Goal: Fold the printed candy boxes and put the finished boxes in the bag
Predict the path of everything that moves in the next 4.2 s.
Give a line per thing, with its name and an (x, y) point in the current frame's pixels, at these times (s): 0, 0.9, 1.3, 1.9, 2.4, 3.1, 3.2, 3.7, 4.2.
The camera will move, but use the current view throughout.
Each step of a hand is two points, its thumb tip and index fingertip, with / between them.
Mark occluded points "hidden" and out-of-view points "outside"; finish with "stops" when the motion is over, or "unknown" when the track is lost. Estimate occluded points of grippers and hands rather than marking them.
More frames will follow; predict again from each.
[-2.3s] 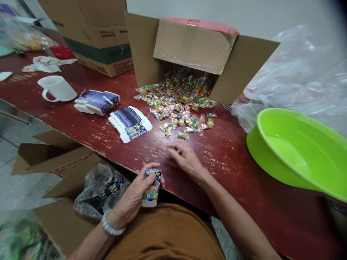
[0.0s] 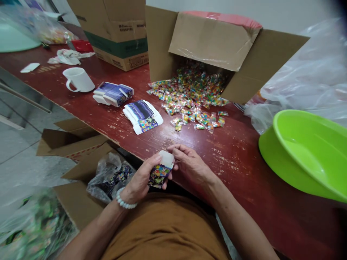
printed candy box: (160, 172) (159, 175) (158, 175) (103, 175) hidden hidden hidden hidden hidden
printed candy box: (147, 123) (147, 123) (147, 123) (147, 123) (148, 124) (146, 123) (146, 123) (154, 135) (157, 137)
left hand: (163, 156)/(173, 164) (155, 151)/(171, 151) (160, 152)/(173, 153) (99, 151)/(106, 148) (145, 128)/(140, 120) (143, 127)/(139, 124) (144, 126)/(139, 121) (153, 140)/(152, 130) (157, 142)/(151, 135)
right hand: (170, 154)/(167, 154) (165, 163)/(163, 166) (164, 163)/(163, 165) (173, 158)/(179, 143) (175, 158)/(175, 150) (175, 157)/(173, 150) (175, 158)/(173, 150) (175, 155)/(172, 148) (165, 142)/(171, 136)

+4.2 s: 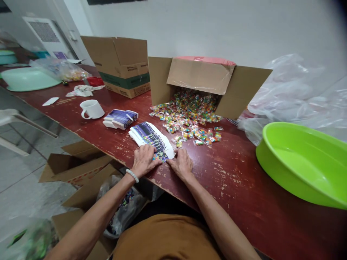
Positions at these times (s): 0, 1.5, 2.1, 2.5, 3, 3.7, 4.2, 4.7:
printed candy box: (161, 155) (168, 176) (170, 179) (177, 173) (176, 185) (175, 185) (172, 189) (155, 209)
left hand: (161, 160)/(156, 153) (174, 178)/(178, 179) (184, 182)/(181, 176) (179, 174)/(168, 156) (178, 173)/(178, 173) (172, 164)/(184, 178) (174, 168)/(180, 169) (155, 206)/(156, 198)
right hand: (169, 159)/(174, 153) (174, 162)/(173, 159) (175, 174)/(173, 167) (181, 164)/(185, 155) (182, 170)/(183, 167) (177, 169)/(177, 172) (178, 177)/(174, 177) (210, 144)/(208, 140)

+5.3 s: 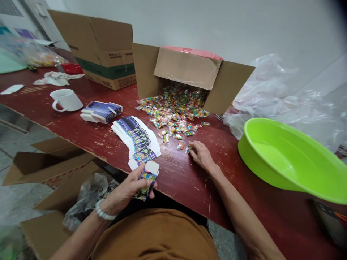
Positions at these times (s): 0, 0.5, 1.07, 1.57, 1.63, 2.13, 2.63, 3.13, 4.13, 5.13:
printed candy box: (146, 181) (156, 178) (164, 181) (160, 183) (160, 183) (156, 186) (131, 176) hidden hidden hidden
printed candy box: (144, 157) (144, 157) (144, 157) (144, 157) (144, 157) (144, 157) (144, 157) (144, 157) (149, 185) (158, 173)
small wrapped candy packet: (191, 146) (193, 143) (172, 164) hidden hidden hidden hidden hidden hidden hidden
left hand: (154, 182)/(155, 174) (164, 181)/(164, 170) (172, 186)/(171, 174) (164, 167)/(169, 166) (166, 169)/(168, 164) (153, 158)/(172, 163) (130, 164)/(140, 154) (113, 161)/(110, 153) (150, 189)/(164, 191) (160, 172)/(150, 155)
right hand: (191, 149)/(188, 147) (196, 140)/(193, 142) (176, 159)/(172, 161) (165, 170)/(163, 164) (164, 171)/(162, 168) (162, 169)/(161, 173) (153, 180)/(157, 162) (165, 176)/(165, 170) (158, 167)/(154, 165) (163, 165)/(167, 156)

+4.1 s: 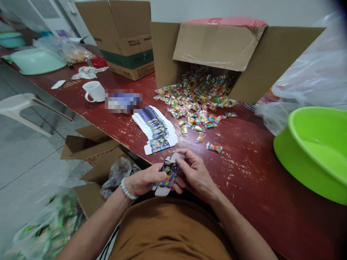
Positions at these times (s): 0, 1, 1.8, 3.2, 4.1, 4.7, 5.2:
printed candy box: (168, 175) (177, 163) (174, 176) (178, 176) (147, 200) (170, 177) (172, 176)
small wrapped candy packet: (214, 147) (214, 147) (214, 147) (214, 147) (209, 150) (178, 164) hidden
left hand: (169, 180)/(182, 182) (178, 163)/(168, 145) (175, 156)/(182, 162) (180, 157)/(185, 154) (144, 200)/(148, 191) (172, 187)/(177, 172) (175, 185)/(178, 171)
right hand: (176, 158)/(172, 155) (181, 156)/(186, 148) (181, 160)/(179, 160) (183, 164)/(182, 167) (206, 150)/(208, 151) (178, 165)/(175, 161) (178, 165)/(175, 168)

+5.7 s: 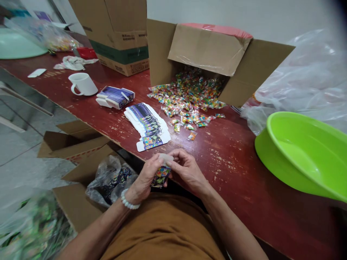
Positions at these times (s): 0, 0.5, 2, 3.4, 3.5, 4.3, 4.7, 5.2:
printed candy box: (152, 142) (152, 142) (151, 141) (163, 155) (162, 156) (171, 165) (166, 169) (164, 167)
left hand: (165, 158)/(171, 160) (156, 147)/(175, 152) (152, 145)/(144, 137) (175, 174)/(172, 167) (176, 172)/(173, 163) (172, 159)/(170, 152) (170, 155)/(167, 149) (163, 146)/(175, 153)
right hand: (167, 162)/(167, 159) (165, 159)/(167, 163) (176, 159)/(176, 154) unknown

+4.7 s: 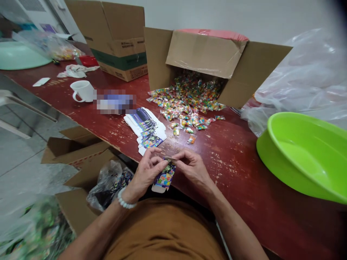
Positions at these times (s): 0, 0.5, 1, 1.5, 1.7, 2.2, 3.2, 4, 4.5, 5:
printed candy box: (165, 176) (163, 173) (161, 177) (138, 205) (141, 186) (160, 169) (158, 176) (160, 177) (156, 174) (116, 178)
small wrapped candy packet: (191, 140) (191, 140) (191, 140) (192, 140) (192, 143) (164, 157) hidden hidden hidden hidden
left hand: (168, 161)/(165, 154) (162, 152)/(175, 158) (165, 159)/(171, 158) (136, 212)/(143, 198) (142, 197)/(148, 188) (170, 176)/(169, 161) (162, 160)/(168, 165) (158, 153)/(174, 160) (159, 157)/(165, 159) (116, 167)/(122, 167)
right hand: (172, 160)/(172, 161) (167, 160)/(169, 160) (170, 161)/(168, 162) (190, 140)/(194, 136) (191, 143)/(193, 139) (165, 157)/(168, 154) (166, 164)/(165, 157) (163, 162)/(164, 164) (155, 190)/(157, 160) (149, 186)/(155, 155)

